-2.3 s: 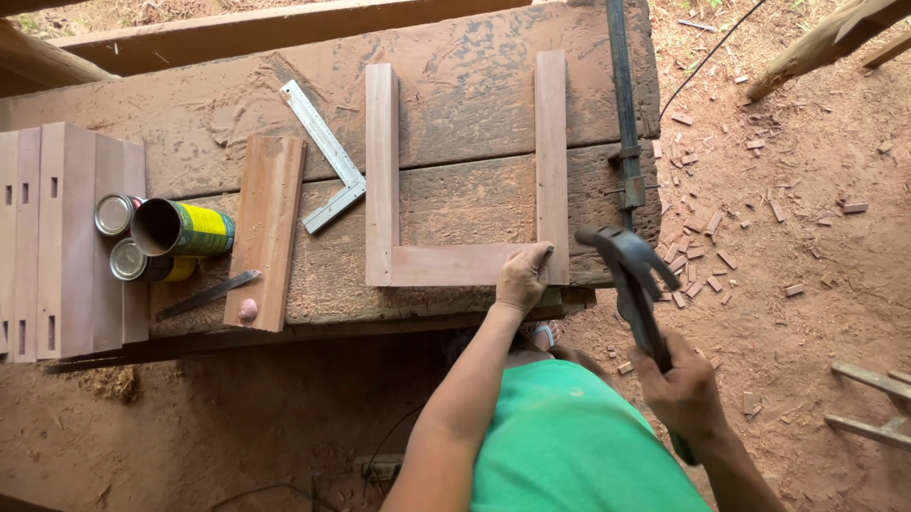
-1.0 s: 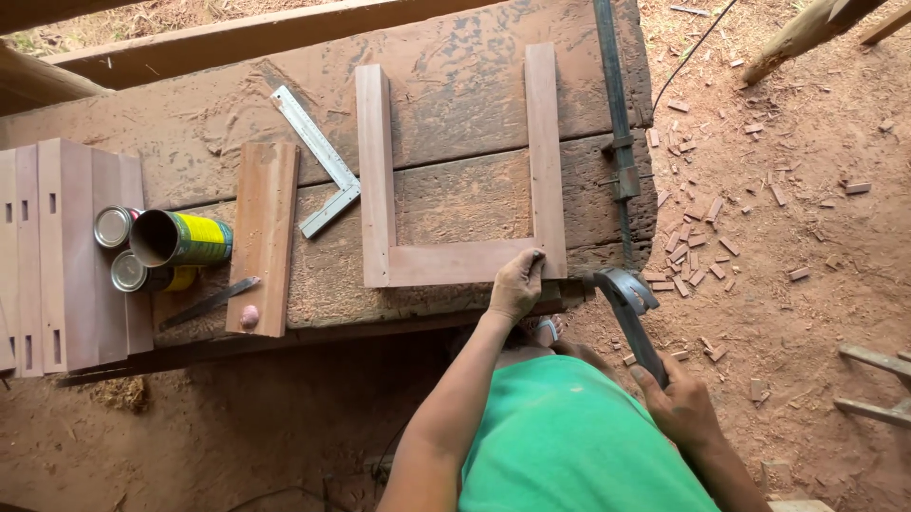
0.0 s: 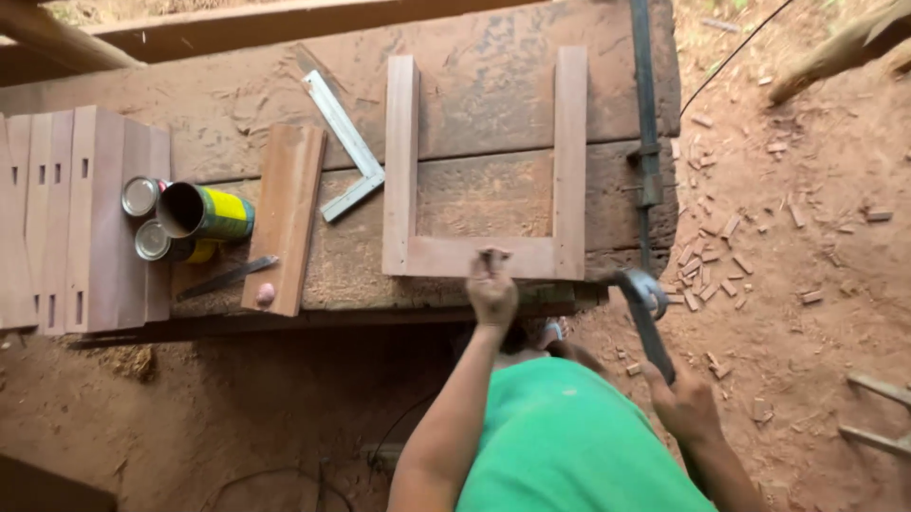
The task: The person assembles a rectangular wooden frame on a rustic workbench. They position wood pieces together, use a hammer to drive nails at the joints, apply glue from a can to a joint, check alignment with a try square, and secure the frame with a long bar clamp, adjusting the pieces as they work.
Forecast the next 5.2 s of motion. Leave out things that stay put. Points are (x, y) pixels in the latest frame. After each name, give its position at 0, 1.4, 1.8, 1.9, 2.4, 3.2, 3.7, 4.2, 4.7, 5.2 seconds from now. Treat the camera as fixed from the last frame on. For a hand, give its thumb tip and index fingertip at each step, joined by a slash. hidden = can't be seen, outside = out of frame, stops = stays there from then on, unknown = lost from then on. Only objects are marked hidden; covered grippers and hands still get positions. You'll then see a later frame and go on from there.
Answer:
claw hammer: (651, 338) hidden (476, 312) (477, 331) (514, 256) (550, 134) (539, 111) stops
U-shaped wooden frame: (480, 256) (480, 256) (480, 256) (480, 256) (480, 256) (480, 256) (480, 256) (480, 256) (454, 271) (420, 232)
metal try square: (352, 138) (352, 138) (352, 138) (352, 138) (352, 138) (352, 138) (343, 137) (448, 150) (591, 246) (520, 211)
large nail: (491, 260) (273, 216) (264, 223) (262, 224) (249, 234) stops
left hand: (496, 263)/(500, 257) (274, 223)/(273, 217) (287, 237)/(280, 226) (286, 237)/(275, 223) (450, 312)/(457, 243) (339, 231)/(338, 217) (330, 193)/(328, 190) (394, 267)/(399, 246) (426, 280)/(443, 290) (385, 241)/(388, 244)

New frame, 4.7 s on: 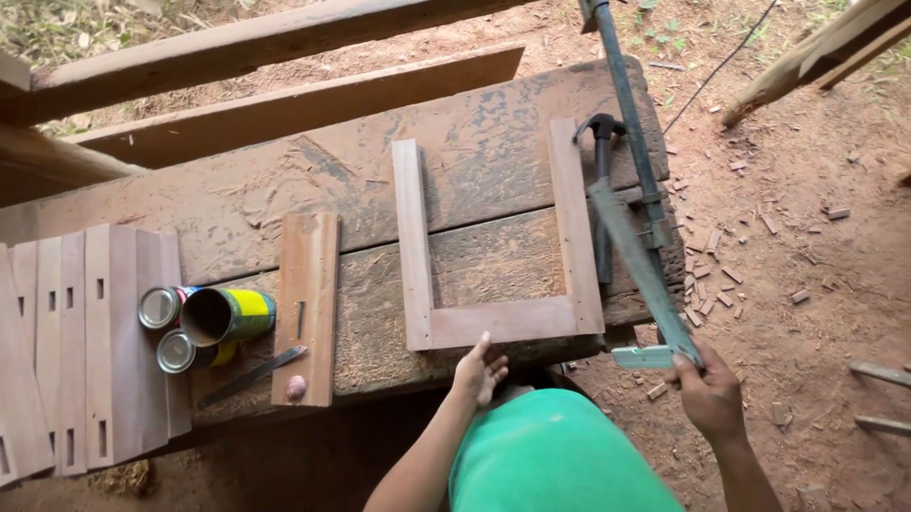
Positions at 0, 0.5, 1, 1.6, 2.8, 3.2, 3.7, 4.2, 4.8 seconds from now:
U-shaped wooden frame: (503, 321) (492, 296) (480, 245) (481, 216) (480, 209) (483, 199) (492, 213) (483, 242) (412, 241)
metal try square: (648, 284) (583, 265) (564, 214) (558, 186) (554, 176) (557, 165) (608, 113) (532, 44) (371, 213)
left hand: (485, 337)/(495, 342) (472, 313)/(464, 313) (465, 262)/(443, 247) (460, 241)/(454, 221) (453, 230)/(451, 215) (455, 215)/(439, 201) (467, 236)/(451, 215) (471, 261)/(466, 243) (458, 260)/(456, 240)
right hand: (678, 363)/(678, 337) (653, 301)/(651, 272) (641, 224)/(632, 189) (648, 194)/(639, 160) (642, 182)/(629, 148) (639, 174)/(626, 141) (687, 135)/(677, 94) (560, 31)/(556, 37) (336, 208)/(348, 208)

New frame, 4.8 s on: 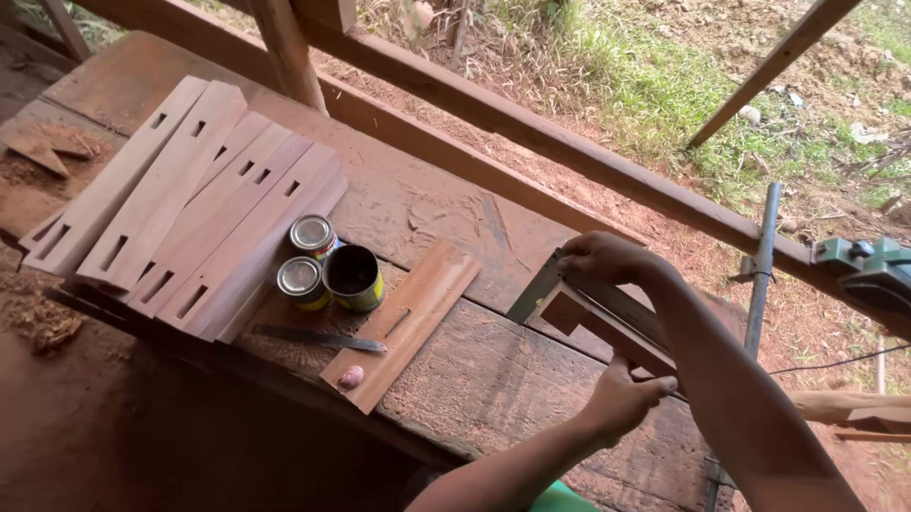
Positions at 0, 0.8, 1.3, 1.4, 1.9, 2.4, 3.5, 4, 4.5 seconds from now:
claw hammer: (686, 378) (686, 378) (686, 378) (686, 378) (686, 378) (686, 378) (686, 378) (705, 359) (718, 442)
U-shaped wooden frame: (626, 338) (679, 359) (580, 427) (578, 426) (626, 425) (626, 425) (611, 414) (541, 337) (562, 375)
metal try square: (605, 294) (743, 425) outside outside (692, 431) (460, 303) (566, 306) stops
left hand: (672, 384)/(658, 363) (674, 366)/(650, 345) (561, 427)/(562, 428) (561, 432)/(561, 440) (660, 506)/(669, 436) (469, 322)/(450, 307) (704, 378)/(660, 322) (576, 279)/(547, 233) (552, 316)/(538, 277)

